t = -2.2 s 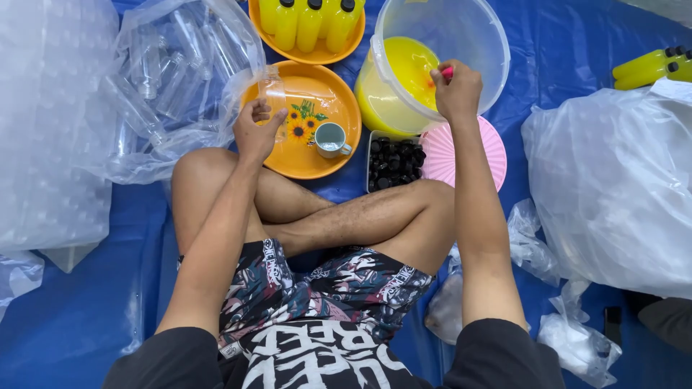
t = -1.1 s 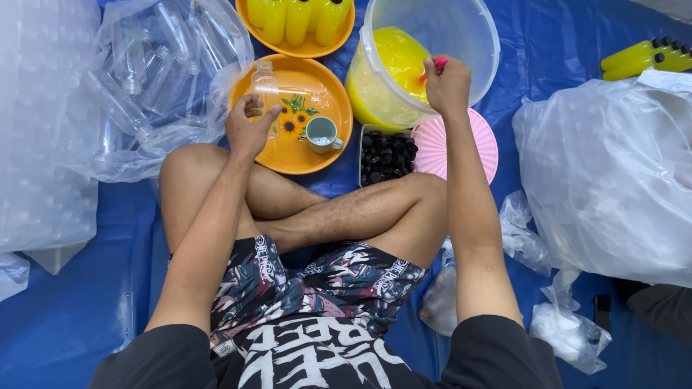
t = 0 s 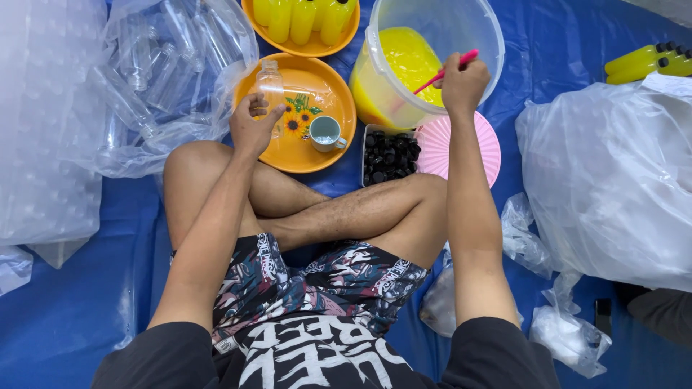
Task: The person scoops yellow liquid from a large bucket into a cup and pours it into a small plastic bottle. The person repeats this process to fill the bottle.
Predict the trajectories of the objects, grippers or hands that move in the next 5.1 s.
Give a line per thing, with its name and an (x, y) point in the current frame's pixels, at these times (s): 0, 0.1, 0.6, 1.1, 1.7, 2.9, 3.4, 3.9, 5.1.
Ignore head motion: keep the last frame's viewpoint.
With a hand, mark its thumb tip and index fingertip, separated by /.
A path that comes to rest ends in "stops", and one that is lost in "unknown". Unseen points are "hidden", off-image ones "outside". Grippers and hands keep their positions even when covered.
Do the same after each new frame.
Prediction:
pink plastic ladle: (428, 83) (425, 80) (438, 57) (421, 83) (440, 50) (435, 64) (430, 62) (437, 54) (431, 67)
right hand: (454, 52)/(443, 64) (462, 49)/(448, 60) (444, 52)/(442, 57) (444, 50)/(428, 69) (454, 47)/(441, 51) (443, 40)/(442, 71) (472, 35)/(453, 49) (463, 39)/(450, 47) (458, 38)/(444, 55)

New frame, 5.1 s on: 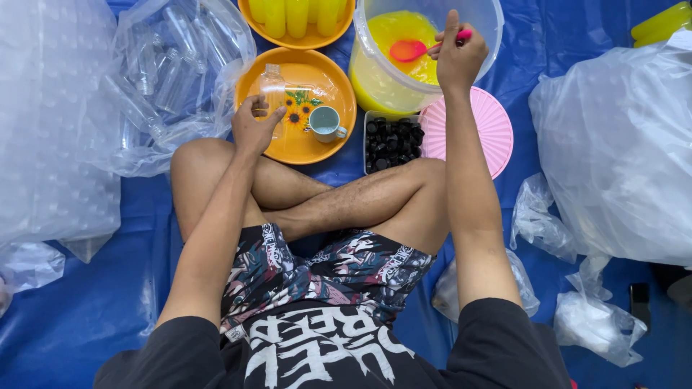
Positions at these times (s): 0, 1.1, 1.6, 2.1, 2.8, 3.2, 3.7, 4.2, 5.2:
pink plastic ladle: (427, 49) (427, 43) (416, 47) outside (429, 50) (409, 63) outside (435, 58) (430, 40)
right hand: (453, 16)/(441, 35) (438, 25)/(433, 49) (452, 17)/(441, 30) outside (430, 28)/(431, 47) (435, 25)/(424, 38) outside (444, 30)/(442, 54) (445, 45)/(441, 47)

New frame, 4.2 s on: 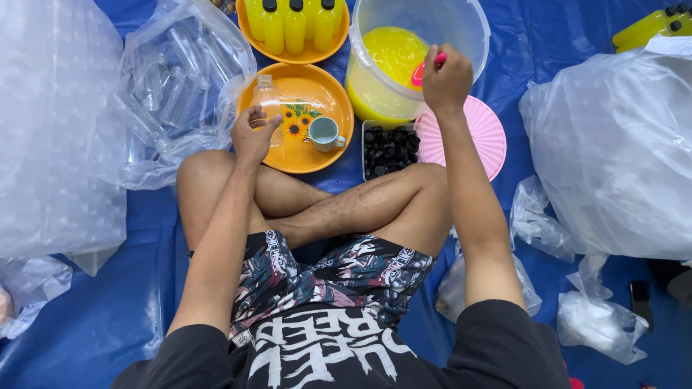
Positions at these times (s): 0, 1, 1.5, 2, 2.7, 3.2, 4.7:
pink plastic ladle: (425, 70) (420, 53) (420, 90) (425, 94) (431, 99) (404, 70) (402, 83)
right hand: (433, 44)/(431, 66) (434, 58)/(431, 59) (432, 88)/(434, 84) (415, 85)/(416, 85) (443, 99)/(442, 91) (423, 79)/(422, 74) (417, 86)/(418, 85)

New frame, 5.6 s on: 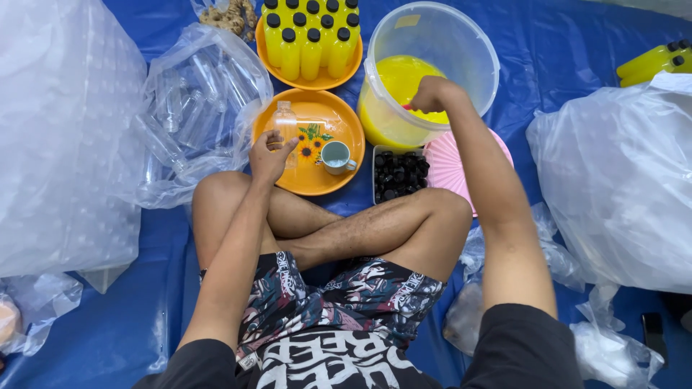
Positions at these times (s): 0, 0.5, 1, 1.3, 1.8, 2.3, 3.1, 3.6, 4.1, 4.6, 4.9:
pink plastic ladle: (407, 107) (435, 89) (405, 102) (421, 76) (410, 97) (417, 70) (433, 74) (434, 75) (416, 43) (358, 95) (362, 103)
small clear plastic bottle: (284, 129) (285, 129) (285, 129) (285, 128) (289, 129) (293, 136) (312, 125) (316, 119) (296, 122) (302, 112) (306, 112)
left hand: (297, 138)/(277, 132) (297, 138)/(279, 133) (297, 139)/(278, 133) (297, 137)/(280, 132) (299, 140)/(281, 134) (305, 146)/(288, 139) (326, 142)/(304, 124) (333, 140)/(307, 120) (313, 137)/(290, 127) (317, 120)/(296, 116) (320, 119)/(299, 116)
right hand: (414, 106)/(418, 106) (448, 98)/(454, 93) (412, 103)/(421, 97) (443, 83)/(441, 83) (426, 100)/(434, 103) (438, 86)/(437, 92) (449, 85)/(447, 80) (459, 94)/(455, 88) (445, 78)/(442, 73) (376, 117)/(376, 114) (385, 123)/(384, 120)

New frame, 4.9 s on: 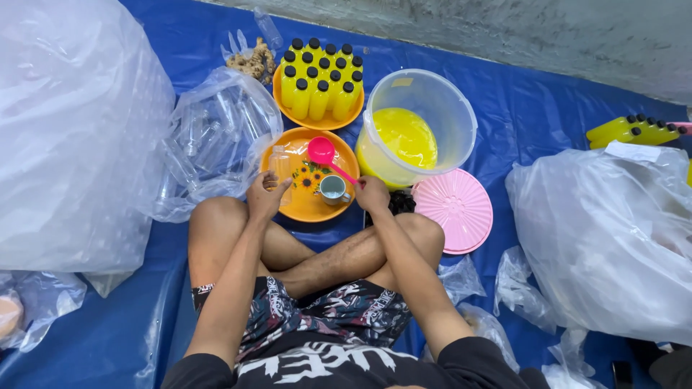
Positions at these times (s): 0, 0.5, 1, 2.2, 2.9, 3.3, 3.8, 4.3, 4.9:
pink plastic ladle: (334, 166) (329, 172) (331, 177) (328, 183) stops
small pale blue cup: (333, 189) (333, 189) (333, 189) (321, 205) (319, 204) (318, 217) (321, 201) (400, 124) (405, 167)
small clear plastic bottle: (279, 171) (276, 181) (277, 186) (281, 194) (283, 193) (282, 193) (279, 190) (282, 191) (285, 188)
left hand: (292, 179)/(273, 173) (288, 196)/(269, 184) (289, 197)/(270, 188) (292, 209)/(274, 194) (294, 208)/(275, 194) (293, 208)/(275, 193) (291, 203)/(272, 190) (294, 204)/(276, 189) (297, 201)/(279, 187)
right hand: (357, 185)/(357, 181) (365, 203)/(360, 185) (349, 205)/(347, 192) (331, 215)/(336, 213) (328, 210)/(333, 213) (327, 215)/(332, 220) (336, 207)/(334, 207) (410, 142)/(405, 146) (408, 172)/(413, 172)

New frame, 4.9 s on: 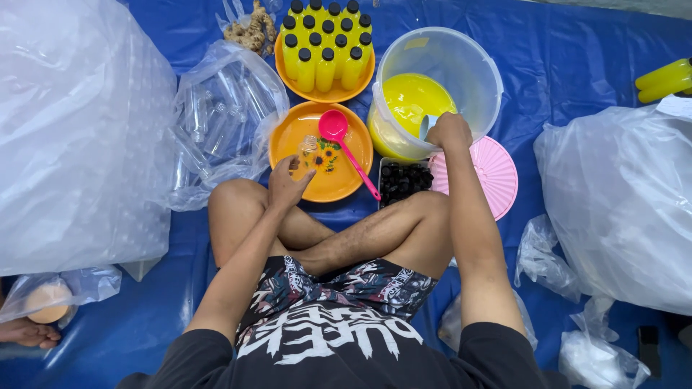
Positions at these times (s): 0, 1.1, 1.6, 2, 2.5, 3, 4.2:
small pale blue cup: (429, 128) (422, 125) (423, 126) (412, 104) (402, 113) (409, 98) (367, 97)
small clear plastic bottle: (303, 158) (304, 159) (305, 157) (305, 157) (302, 156) (300, 157) (326, 121)
left hand: (316, 171)/(296, 157) (316, 172)/(297, 157) (316, 172)/(298, 157) (317, 171)/(298, 156) (314, 169)/(294, 155) (312, 171)/(292, 156) (342, 133)/(319, 117)
right hand: (433, 133)/(438, 132) (424, 135)/(426, 133) (424, 136)/(426, 134) (421, 117)/(423, 116) (401, 119)/(404, 119) (423, 104)/(417, 114) (368, 119)/(362, 125)

